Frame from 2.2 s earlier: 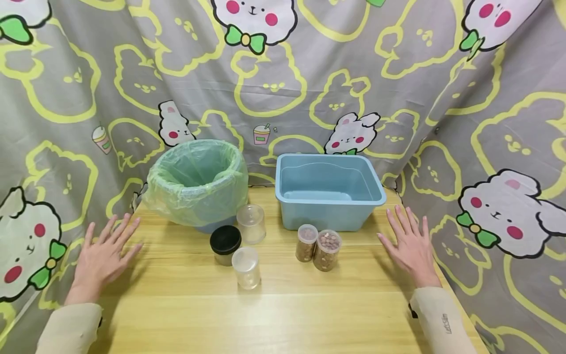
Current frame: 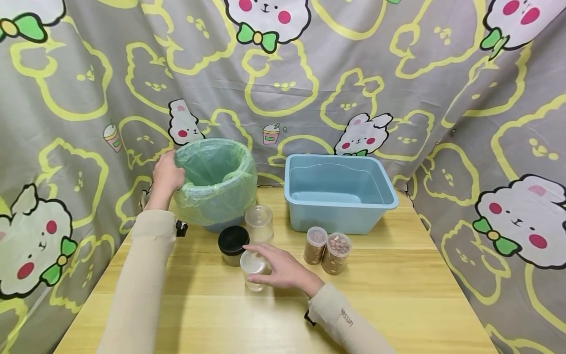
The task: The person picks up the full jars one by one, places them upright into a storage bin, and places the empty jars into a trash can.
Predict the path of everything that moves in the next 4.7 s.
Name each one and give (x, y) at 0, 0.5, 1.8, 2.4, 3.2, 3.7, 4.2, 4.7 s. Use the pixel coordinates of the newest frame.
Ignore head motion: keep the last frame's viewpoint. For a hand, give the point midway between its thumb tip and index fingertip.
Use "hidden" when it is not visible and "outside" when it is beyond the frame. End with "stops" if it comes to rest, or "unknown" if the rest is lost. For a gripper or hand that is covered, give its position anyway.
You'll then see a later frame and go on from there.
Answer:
slim empty clear jar with translucent lid: (255, 270) (255, 270) (256, 228) (254, 211) (230, 157) (221, 167) hidden hidden
right hand: (244, 264) (244, 265) (251, 216) (250, 198) (230, 147) (218, 159) (223, 164) (253, 167)

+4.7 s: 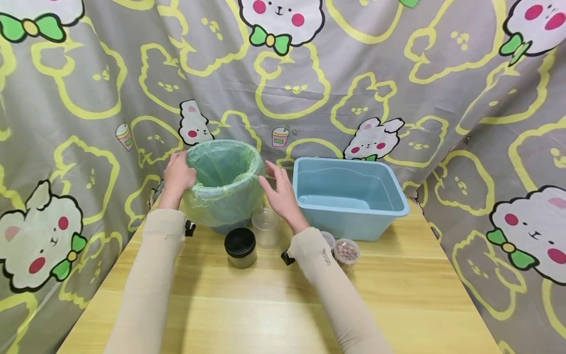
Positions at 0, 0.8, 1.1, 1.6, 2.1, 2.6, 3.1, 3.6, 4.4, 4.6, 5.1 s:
wide empty clear jar with clear lid: (265, 227) (265, 227) (266, 228) (266, 228) (266, 221) (264, 212) (265, 194) (278, 171) (265, 154) (258, 155) (237, 159)
right hand: (262, 169) (258, 206) (258, 213) (259, 213) (260, 206) (260, 198) (263, 182) (279, 159) (272, 143) (264, 146) (243, 155)

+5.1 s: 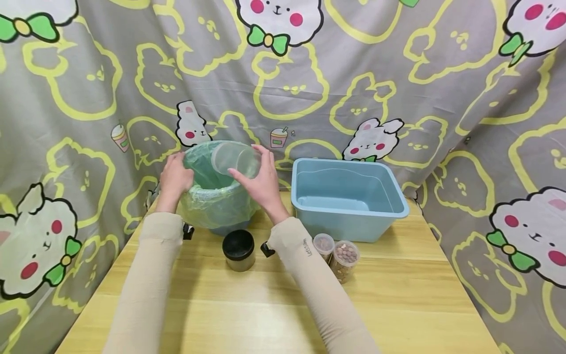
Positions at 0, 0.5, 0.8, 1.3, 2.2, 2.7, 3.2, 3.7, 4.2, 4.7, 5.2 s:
wide empty clear jar with clear lid: (235, 160) (224, 179) (224, 179) hidden hidden hidden hidden hidden hidden hidden hidden
empty clear jar with black lid: (239, 250) (239, 250) (239, 250) (239, 250) (239, 250) (238, 251) (239, 251) (237, 239) (235, 209) (234, 182) (234, 163)
right hand: (241, 156) (234, 167) (237, 169) (248, 178) (238, 234) (234, 245) (235, 244) (233, 233) (237, 202) (239, 168) (238, 157)

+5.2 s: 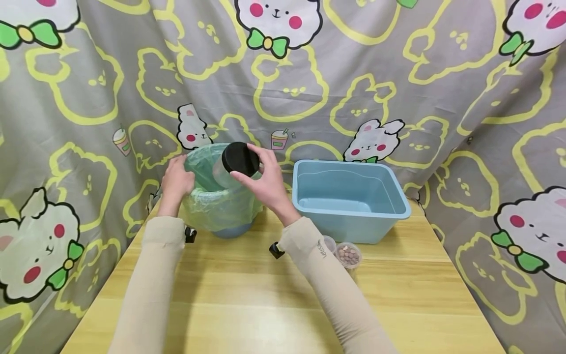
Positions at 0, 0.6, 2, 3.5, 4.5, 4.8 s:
empty clear jar with black lid: (234, 165) (223, 177) (229, 176) stops
right hand: (238, 159) (234, 167) (326, 173) (397, 186) stops

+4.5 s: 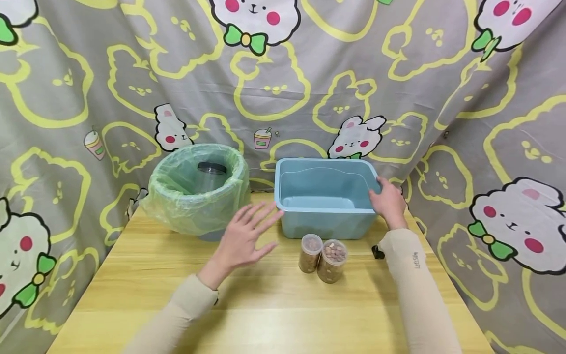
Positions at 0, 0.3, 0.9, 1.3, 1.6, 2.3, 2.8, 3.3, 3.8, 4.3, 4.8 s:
small clear jar full of brown food: (310, 253) (310, 253) (311, 252) (311, 252) (312, 245) (309, 214) (303, 194) (298, 190) (299, 192) (300, 194) (301, 197)
left hand: (281, 229) (308, 244) (316, 247) (316, 249) (318, 243) (315, 213) (308, 190) (304, 187) (304, 189) (304, 192) (304, 194)

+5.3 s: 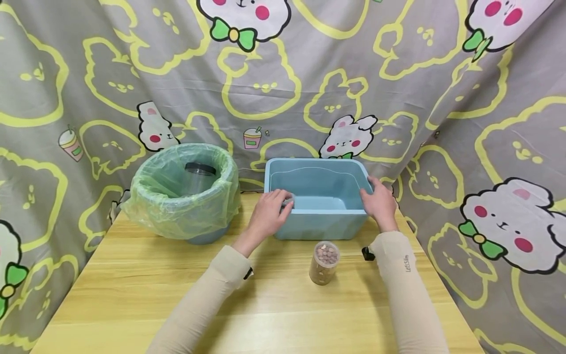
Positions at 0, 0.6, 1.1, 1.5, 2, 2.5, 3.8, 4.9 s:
small clear jar full of brown food: (287, 202) (282, 201) (280, 199) (275, 197) stops
wide clear jar full of nuts: (324, 263) (324, 263) (324, 263) (324, 263) (324, 263) (324, 263) (324, 263) (327, 247)
left hand: (293, 202) (290, 202) (290, 202) (293, 205) (294, 208) (296, 214) (330, 254) (335, 246)

